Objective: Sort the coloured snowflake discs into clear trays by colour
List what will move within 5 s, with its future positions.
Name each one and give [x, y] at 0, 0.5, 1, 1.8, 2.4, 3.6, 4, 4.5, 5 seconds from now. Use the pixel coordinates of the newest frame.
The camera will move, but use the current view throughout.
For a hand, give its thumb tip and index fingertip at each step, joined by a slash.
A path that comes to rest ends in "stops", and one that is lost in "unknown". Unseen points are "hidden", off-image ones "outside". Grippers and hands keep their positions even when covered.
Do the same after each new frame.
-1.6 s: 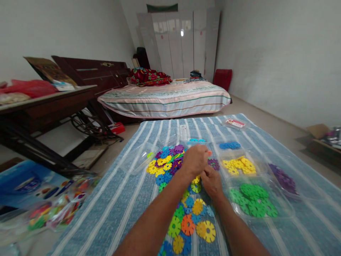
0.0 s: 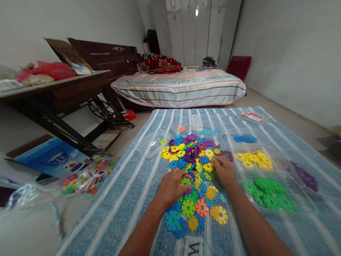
orange snowflake disc: hidden [189, 181] [189, 184] [189, 179] [185, 165] [188, 125] stops
left hand: [189, 187]/[187, 178] [189, 178]/[187, 178] [185, 184]/[186, 183] [189, 179]/[187, 181] [187, 161]/[185, 164] [178, 176]/[177, 172] [178, 177]/[177, 176] [183, 171]/[179, 174] [222, 168]/[223, 167]

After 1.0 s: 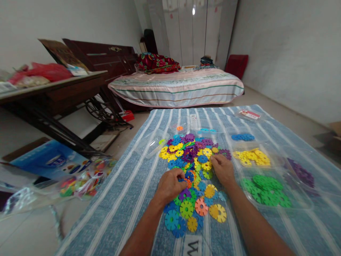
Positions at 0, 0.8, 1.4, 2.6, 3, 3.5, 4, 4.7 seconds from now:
orange snowflake disc: [188, 183] [188, 178] [184, 165] [186, 125] stops
left hand: [183, 184]/[184, 183] [188, 178]/[185, 181] [185, 161]/[183, 163] [177, 176]/[176, 171] [177, 177]/[175, 176] [181, 170]/[178, 173] [219, 167]/[221, 166] [193, 183]/[190, 177]

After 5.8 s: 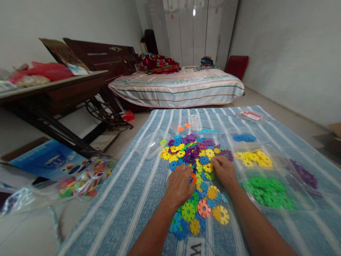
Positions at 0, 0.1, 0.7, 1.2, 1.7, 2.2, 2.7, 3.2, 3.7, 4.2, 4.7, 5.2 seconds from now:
orange snowflake disc: [192, 178] [193, 178] [195, 171] [199, 154] [186, 129] stops
dark purple snowflake disc: hidden hidden hidden hidden [191, 153] [188, 152] [221, 154] hidden hidden hidden hidden hidden
violet snowflake disc: [185, 195] [185, 195] [185, 195] [185, 195] [185, 195] [185, 195] [185, 195] [185, 195] [185, 195] [186, 198] [218, 177] [232, 151]
left hand: [191, 183]/[192, 177] [192, 183]/[193, 177] [199, 171]/[197, 173] [202, 150]/[200, 150] [188, 141]/[187, 142] [189, 157]/[189, 152] [218, 150]/[215, 151] [254, 145]/[254, 143] [180, 189]/[178, 187] [186, 202]/[185, 200] [220, 176]/[220, 179] [235, 156]/[235, 156]

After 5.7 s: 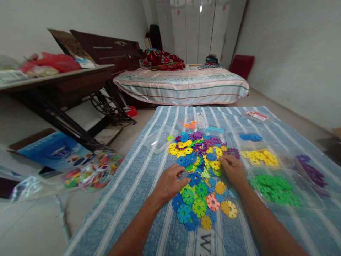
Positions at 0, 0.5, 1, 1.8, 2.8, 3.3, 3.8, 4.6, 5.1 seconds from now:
yellow snowflake disc: [215, 164] [215, 164] [212, 162] [213, 162] [265, 151] hidden hidden hidden hidden
left hand: [188, 180]/[187, 175] [198, 200]/[196, 180] [201, 187]/[196, 174] [195, 180]/[193, 180] [192, 180]/[194, 172] [189, 173]/[192, 170] [188, 172]/[191, 169] [186, 173]/[184, 162] [186, 173]/[183, 162]
right hand: [221, 159]/[219, 161] [216, 164]/[216, 165] [211, 167]/[213, 161] [214, 164]/[212, 166] [266, 153]/[268, 146] [202, 177]/[199, 171] [196, 175]/[195, 177] [195, 174]/[195, 174] [188, 177]/[188, 176]

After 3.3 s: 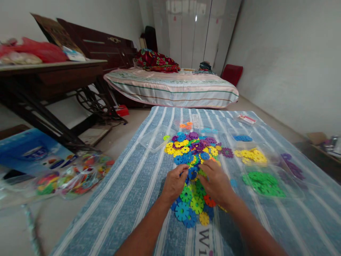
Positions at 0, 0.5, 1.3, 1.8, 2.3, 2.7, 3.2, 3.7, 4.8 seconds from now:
blue snowflake disc: [192, 173] [190, 172] hidden hidden [201, 168] [236, 140] hidden hidden hidden
green snowflake disc: [200, 189] [200, 189] [200, 189] [200, 189] [200, 189] [200, 189] [200, 189] [192, 191] [202, 188]
left hand: [187, 172]/[190, 168] [186, 170]/[188, 168] [184, 171]/[181, 161] [184, 171]/[180, 161] [187, 173]/[183, 164] [184, 172]/[182, 165] [178, 171]/[178, 166] [178, 172]/[178, 168] [180, 173]/[180, 170]
right hand: [200, 174]/[196, 169] [193, 174]/[192, 176] [193, 172]/[193, 172] [185, 175]/[186, 174] [193, 171]/[196, 175] [229, 138]/[229, 137] [189, 192]/[189, 185] [193, 193]/[192, 187] [205, 192]/[201, 182]

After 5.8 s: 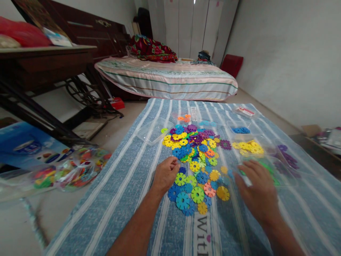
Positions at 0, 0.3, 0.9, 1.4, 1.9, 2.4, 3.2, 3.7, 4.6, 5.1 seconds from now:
green snowflake disc: hidden hidden hidden [203, 199] [263, 171] hidden hidden hidden hidden hidden
lime green snowflake disc: [198, 195] [198, 195] [199, 187] [199, 183] [199, 183] [199, 183] [195, 190] [197, 187] [189, 175] [190, 174]
left hand: [179, 165]/[179, 161] [179, 166]/[179, 162] [179, 165]/[179, 162] [179, 165]/[180, 162] [179, 165]/[179, 163] [179, 165]/[179, 162] [181, 169]/[180, 164] [177, 182]/[176, 178] [183, 186]/[183, 178] [183, 178]/[186, 176]
right hand: [236, 174]/[236, 168] [199, 202]/[197, 189] [197, 192]/[202, 191] [199, 189]/[206, 194] [249, 162]/[252, 168] [206, 187]/[206, 179] [201, 194]/[198, 187] [201, 190]/[203, 186] [193, 172]/[194, 176] [196, 172]/[195, 175]

